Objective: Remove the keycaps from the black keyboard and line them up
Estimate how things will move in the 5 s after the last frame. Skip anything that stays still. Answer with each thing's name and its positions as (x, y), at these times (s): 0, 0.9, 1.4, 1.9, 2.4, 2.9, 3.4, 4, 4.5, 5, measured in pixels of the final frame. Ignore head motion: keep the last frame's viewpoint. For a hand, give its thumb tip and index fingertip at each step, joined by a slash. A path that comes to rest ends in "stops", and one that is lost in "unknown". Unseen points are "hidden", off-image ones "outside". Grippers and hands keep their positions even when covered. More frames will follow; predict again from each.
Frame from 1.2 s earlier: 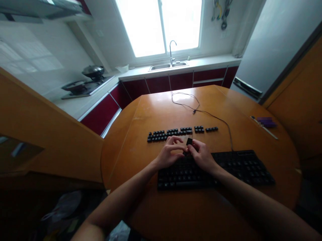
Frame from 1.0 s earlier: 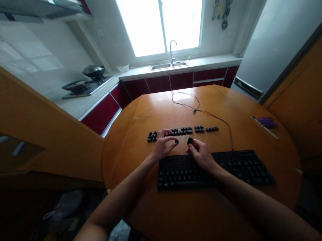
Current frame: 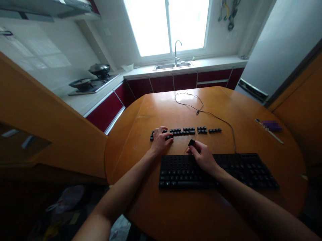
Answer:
black binder clip: (192, 143) (192, 142) (196, 139) (194, 157) (192, 156) (196, 147) (195, 148) (195, 147) (200, 142) (200, 143)
black keycap: hidden hidden hidden hidden (192, 164) (192, 153) (192, 156) (193, 155) (183, 135) (174, 137)
left hand: (173, 139)/(173, 136) (172, 139)/(172, 136) (173, 138)/(173, 131) (188, 156)/(190, 156) (189, 158)/(190, 159) (189, 158)/(193, 153) (191, 159)/(191, 154) (191, 158)/(194, 154) (184, 139)/(183, 136) (176, 139)/(176, 137)
right hand: (189, 146)/(188, 150) (190, 145)/(189, 150) (193, 143)/(193, 147) (198, 162)/(204, 167) (195, 161)/(197, 165) (195, 150)/(195, 155) (193, 151)/(193, 154) (195, 151)/(194, 153) (198, 147)/(198, 152) (198, 147)/(198, 152)

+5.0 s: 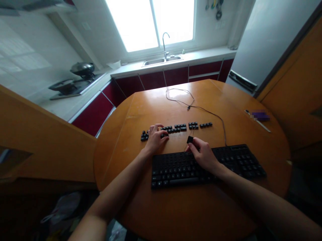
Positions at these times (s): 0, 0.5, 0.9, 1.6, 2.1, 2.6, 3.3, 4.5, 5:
black binder clip: (190, 140) (190, 140) (191, 139) (191, 155) (187, 154) (190, 141) (191, 140) stops
black keycap: hidden hidden hidden hidden (188, 162) (186, 149) (186, 151) (168, 135) (168, 135)
left hand: (168, 137)/(168, 135) (168, 137)/(167, 134) (167, 137)/(167, 133) (187, 156)/(188, 156) (185, 156)/(188, 157) (184, 151)/(188, 147) (185, 153)/(187, 147) (171, 136)/(170, 134) (170, 136)/(169, 133)
right hand: (188, 144)/(188, 149) (188, 144)/(188, 150) (189, 143)/(189, 149) (194, 160)/(198, 165) (191, 158)/(190, 161) (190, 146)/(188, 148) (189, 145)/(188, 147) stops

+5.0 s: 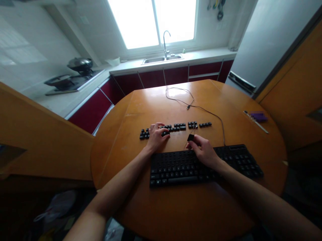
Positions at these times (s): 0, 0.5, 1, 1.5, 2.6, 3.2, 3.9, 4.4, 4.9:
black binder clip: (191, 137) (191, 144) (191, 152) (191, 141) (189, 139) (190, 138) (192, 137) (200, 150) (197, 146)
black keycap: hidden hidden (192, 161) (185, 149) (186, 151) (171, 134) stops
left hand: (169, 135)/(169, 132) (172, 134)/(172, 134) (173, 134)/(173, 136) (185, 152)/(184, 144) (186, 153)/(188, 149) (174, 135)/(173, 133) (173, 135)/(172, 132) (179, 141)/(180, 142) (189, 156)/(190, 158)

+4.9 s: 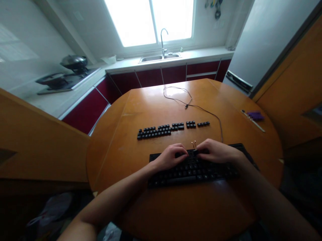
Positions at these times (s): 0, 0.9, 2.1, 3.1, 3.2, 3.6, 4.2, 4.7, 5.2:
black binder clip: (195, 146) (190, 139) (206, 124) (206, 142) (205, 145) (201, 152) (208, 156) (200, 147) (196, 138)
black keycap: hidden (184, 149) (172, 132) (171, 133) hidden hidden hidden hidden hidden
black keycap: hidden hidden hidden hidden hidden hidden (202, 161) (201, 158) (188, 144)
left hand: (187, 156)/(189, 158) (184, 152)/(183, 145) (174, 134)/(174, 132) (174, 132)/(174, 131) (175, 132)/(175, 132) (174, 132)/(175, 133) (175, 132)/(176, 133) (174, 130)/(175, 131) (187, 146)/(186, 140)

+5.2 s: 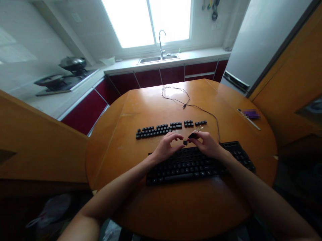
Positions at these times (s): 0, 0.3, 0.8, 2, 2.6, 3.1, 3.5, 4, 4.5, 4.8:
black binder clip: (193, 136) (190, 136) (189, 136) (195, 130) (197, 128) (203, 123) (205, 142) (198, 144) (204, 150) (200, 146)
black keycap: (185, 143) (183, 143) (185, 145) (174, 132) stops
left hand: (184, 145)/(184, 139) (184, 145)/(185, 141) (184, 147)/(188, 144) (176, 133)/(176, 131) (175, 133)/(174, 131) (175, 132)/(174, 131) (174, 129)/(174, 128) (172, 124)/(172, 126) stops
right hand: (190, 139)/(188, 141) (186, 140)/(185, 141) (186, 139)/(186, 141) (190, 132)/(191, 135) (192, 130)/(192, 134) (198, 126)/(197, 131) (205, 149)/(205, 151) (201, 151)/(203, 155) (207, 156)/(209, 159) (203, 153)/(204, 155)

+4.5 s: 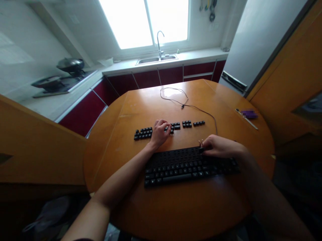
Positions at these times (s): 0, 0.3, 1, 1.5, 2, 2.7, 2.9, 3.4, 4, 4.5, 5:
black binder clip: (202, 150) (198, 146) (192, 131) (192, 131) (192, 129) (192, 130) (193, 130) (193, 129) (200, 125) (210, 118) (208, 119)
black keycap: (201, 159) (200, 157) (186, 139) (187, 140) (182, 132) (174, 131) stops
left hand: (171, 126)/(171, 128) (171, 126)/(172, 128) (187, 141)/(186, 139) (187, 141)/(189, 135) (184, 136)/(184, 133) (176, 133)/(176, 130) (175, 133)/(174, 129) (174, 133)/(173, 124) (176, 132)/(173, 122) (205, 160)/(206, 154) (211, 163)/(207, 156)
right hand: (205, 156)/(207, 159) (201, 154)/(202, 155) (188, 135)/(187, 135) (188, 135)/(188, 135) (189, 133)/(189, 137) (188, 134)/(188, 137) (189, 134)/(189, 137) (189, 133)/(190, 136) (195, 129)/(196, 132) (206, 122)/(206, 124) (205, 123)/(205, 125)

